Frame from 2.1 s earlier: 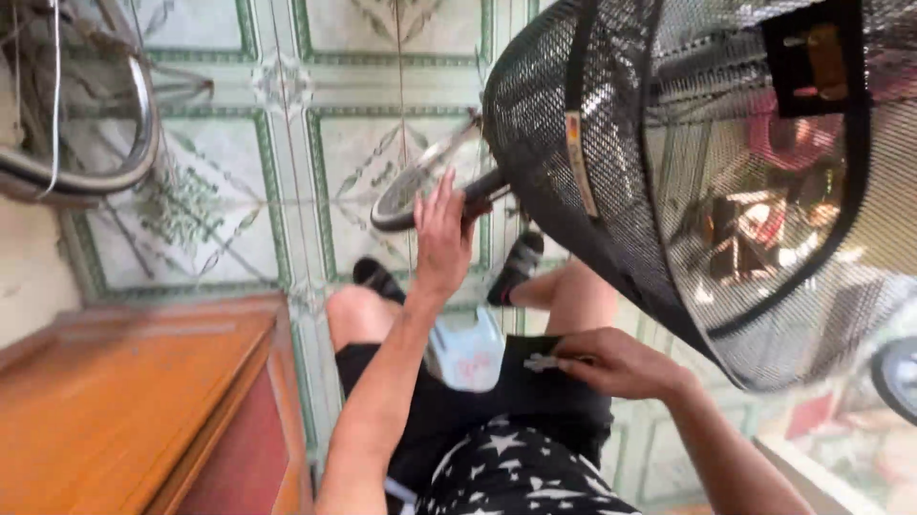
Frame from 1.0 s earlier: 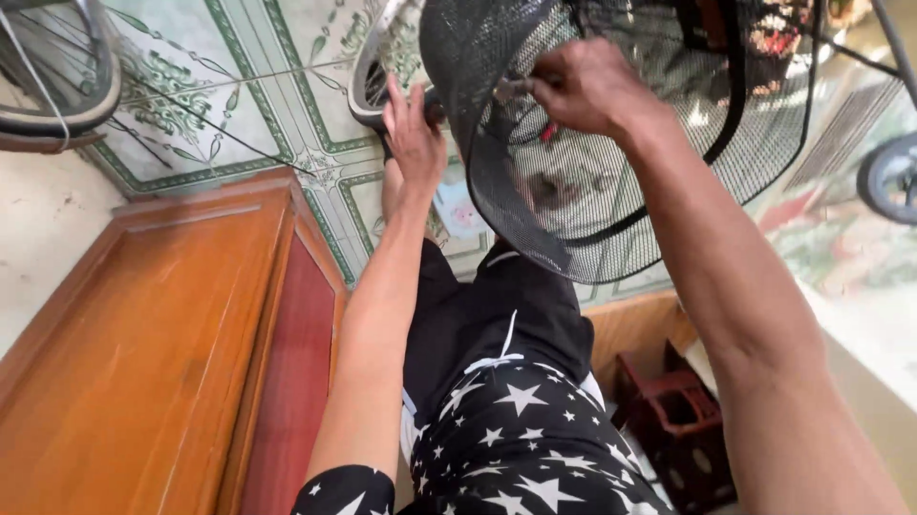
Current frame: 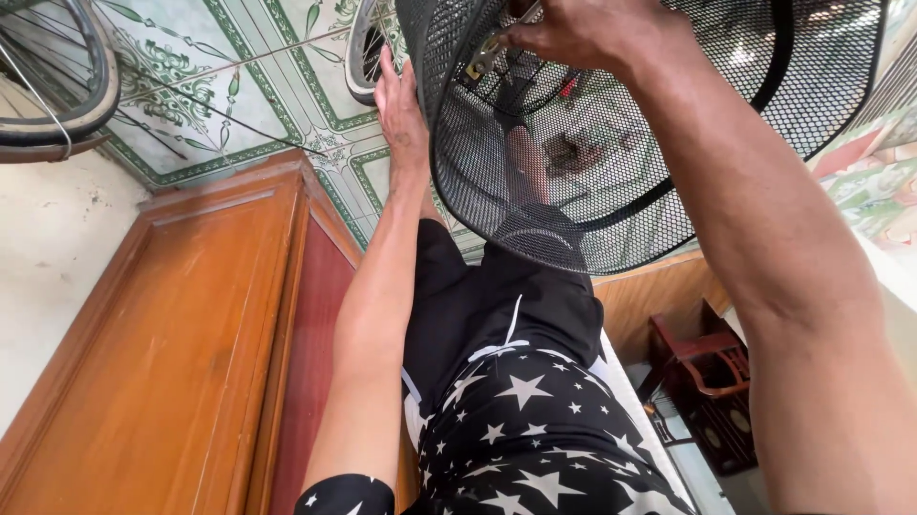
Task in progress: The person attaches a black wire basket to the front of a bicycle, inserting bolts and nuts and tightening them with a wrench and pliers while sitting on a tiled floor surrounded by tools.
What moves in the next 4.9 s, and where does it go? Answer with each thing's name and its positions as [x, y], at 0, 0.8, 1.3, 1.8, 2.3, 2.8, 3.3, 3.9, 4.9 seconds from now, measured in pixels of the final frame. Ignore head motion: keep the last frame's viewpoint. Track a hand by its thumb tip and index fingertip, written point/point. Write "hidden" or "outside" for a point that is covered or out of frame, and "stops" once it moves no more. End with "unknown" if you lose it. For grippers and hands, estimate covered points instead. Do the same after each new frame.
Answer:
small silver wrench: [516, 24] [498, 81] [510, 68] [512, 58] [510, 57] [503, 79] [511, 85] [517, 53] [502, 78]
screwdriver with dark red handle: hidden hidden hidden hidden hidden hidden [427, 93] [422, 110] [382, 90]
left hand: [407, 90]/[406, 53] [412, 91]/[414, 48] [412, 102]/[410, 55] [421, 95]/[412, 55] [421, 99]/[407, 57] [417, 85]/[399, 49] [426, 93]/[417, 57] [423, 103]/[405, 74] [410, 84]/[452, 85]
right hand: [505, 42]/[516, 10] [520, 95]/[547, 94] [535, 68]/[565, 66] [535, 50]/[569, 46] [539, 48]/[571, 41] [519, 92]/[539, 96] [527, 97]/[542, 98] [549, 33]/[576, 52] [523, 88]/[546, 89]

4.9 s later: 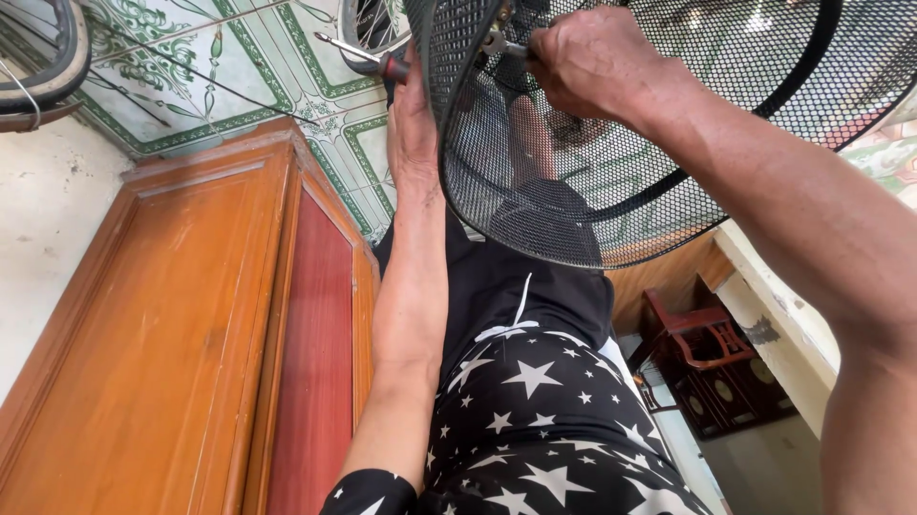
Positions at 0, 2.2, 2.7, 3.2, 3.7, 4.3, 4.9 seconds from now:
small silver wrench: [510, 49] hidden hidden hidden [608, 61] [744, 231] [641, 81]
screwdriver with dark red handle: [378, 61] [409, 28] [410, 33] [408, 32] [456, 27] [623, 212] [577, 64]
left hand: [409, 55]/[456, 55] [416, 63]/[462, 68] [419, 53]/[470, 81] [421, 83]/[460, 72] [416, 50]/[430, 26] [643, 236]/[635, 222] [586, 90]/[573, 74]

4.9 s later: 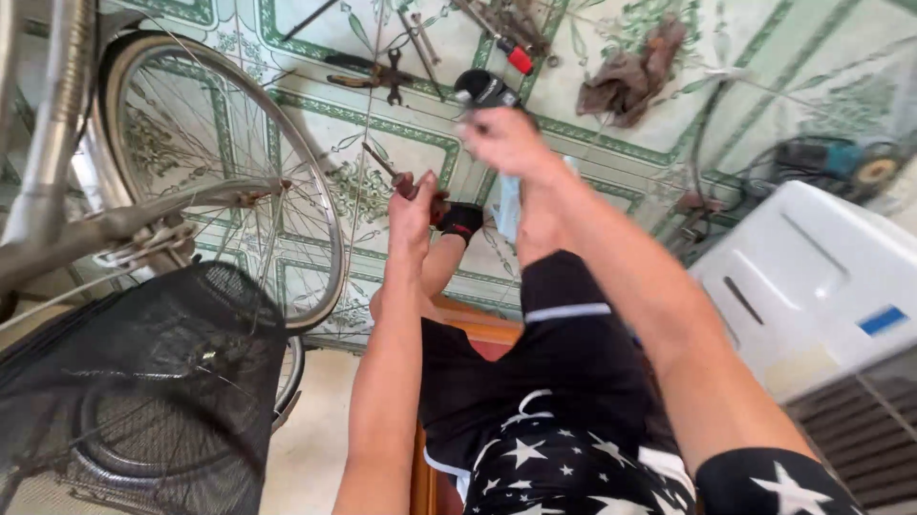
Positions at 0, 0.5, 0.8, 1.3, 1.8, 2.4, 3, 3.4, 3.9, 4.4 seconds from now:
small silver wrench: [467, 112] [515, 76] [457, 37] [491, 45] [529, 13] [563, 5] [520, 23] [536, 9] outside [487, 13]
screwdriver with dark red handle: [398, 177] [380, 103] [378, 103] [403, 100] [409, 89] [416, 68] [415, 60] [417, 49] [436, 34] [439, 26]
rusty combination wrench: hidden hidden hidden hidden [509, 1] [541, 13] outside stops
short dark wrench: hidden hidden hidden hidden hidden hidden [509, 21] [528, 6] stops
left hand: [430, 181]/[418, 174] [396, 103]/[387, 105] [390, 106]/[384, 104] [417, 102]/[406, 104] [418, 99]/[401, 94] [426, 68]/[417, 72] [430, 61]/[419, 66] [429, 52]/[422, 61] [446, 35]/[441, 41] [455, 28]/[444, 34]
right hand: [462, 132]/[471, 138] [510, 81]/[512, 77] [458, 48]/[455, 42] [490, 54]/[489, 46] [524, 25]/[537, 13] [551, 13]/[558, 7] [517, 37]/[526, 21] [533, 22]/[544, 13] [485, 8]/outside [484, 25]/outside

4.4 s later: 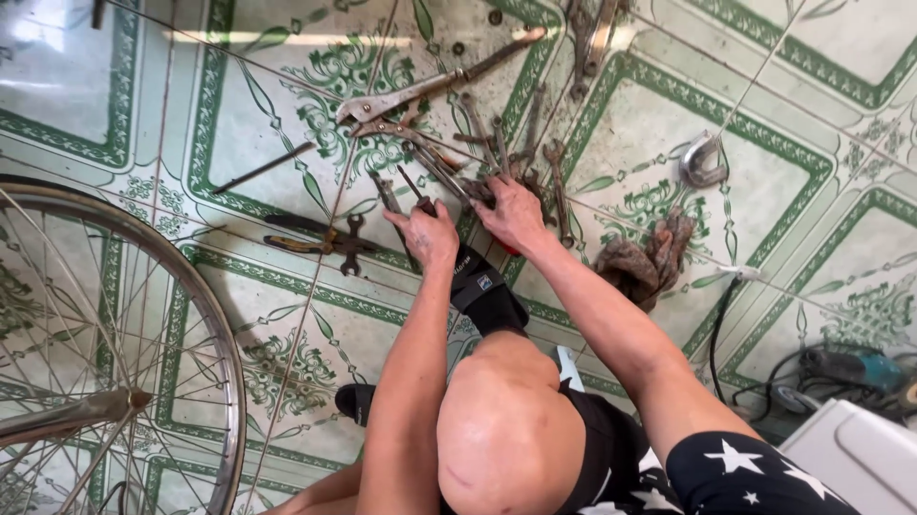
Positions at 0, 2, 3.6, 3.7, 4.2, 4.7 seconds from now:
small silver wrench: [480, 190] hidden outside outside outside outside
screwdriver with dark red handle: [420, 197] [440, 205] hidden hidden hidden hidden
left hand: [439, 202]/[426, 206] [399, 280]/[383, 265] unknown
right hand: [475, 202]/[488, 176] outside outside outside outside outside

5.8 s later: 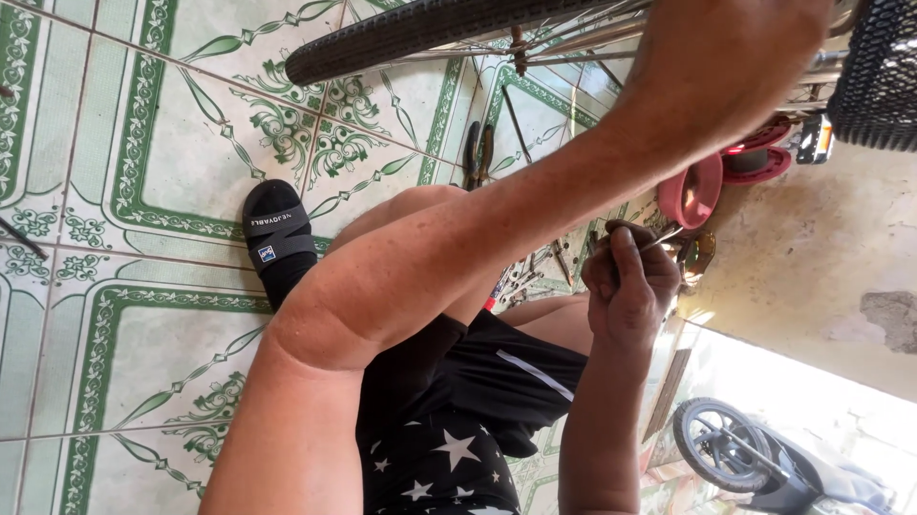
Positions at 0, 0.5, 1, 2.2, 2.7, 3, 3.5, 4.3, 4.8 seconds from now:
small silver wrench: [659, 239] [653, 243] [649, 244] [623, 250] [617, 248] [608, 247] [593, 244] [809, 239] outside
left hand: outside/[802, 29] outside/[814, 38] outside/[818, 39] outside outside outside/[844, 27] outside outside [611, 30]/[612, 27]
right hand: [624, 234]/[614, 230] [617, 240]/[607, 235] [622, 249]/[611, 233] [602, 259]/[598, 261] [594, 257]/[583, 256] [589, 262]/[577, 250] [590, 261]/[584, 253] [824, 255]/[816, 243] outside

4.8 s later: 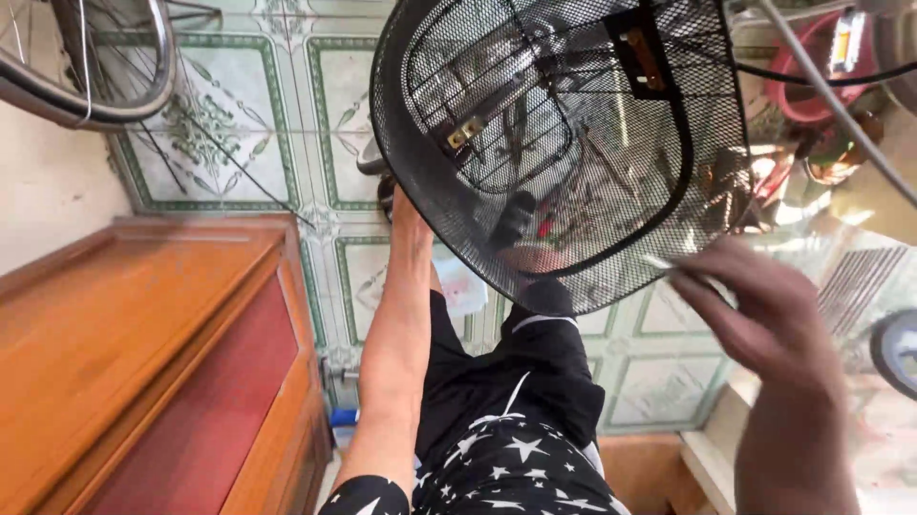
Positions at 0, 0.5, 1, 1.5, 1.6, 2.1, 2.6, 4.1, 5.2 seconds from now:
small silver wrench: [665, 265] [490, 124] [480, 136] [481, 143] [481, 145] [473, 153] [489, 140] [483, 162] [489, 142]
left hand: [426, 164]/[433, 156] [442, 169]/[442, 157] [444, 187]/[439, 168] [448, 178]/[442, 158] [448, 175]/[444, 159] [447, 177]/[450, 170] [447, 172]/[452, 169] [450, 197]/[443, 168] [450, 187]/[442, 177]
right hand: [685, 283]/[678, 260] [496, 121]/[498, 119] [491, 134]/[500, 137] [508, 147]/[523, 151] [511, 153]/[524, 155] [480, 168]/[496, 189] [517, 144]/[525, 141] [490, 174]/[503, 193] [516, 136]/[524, 129]

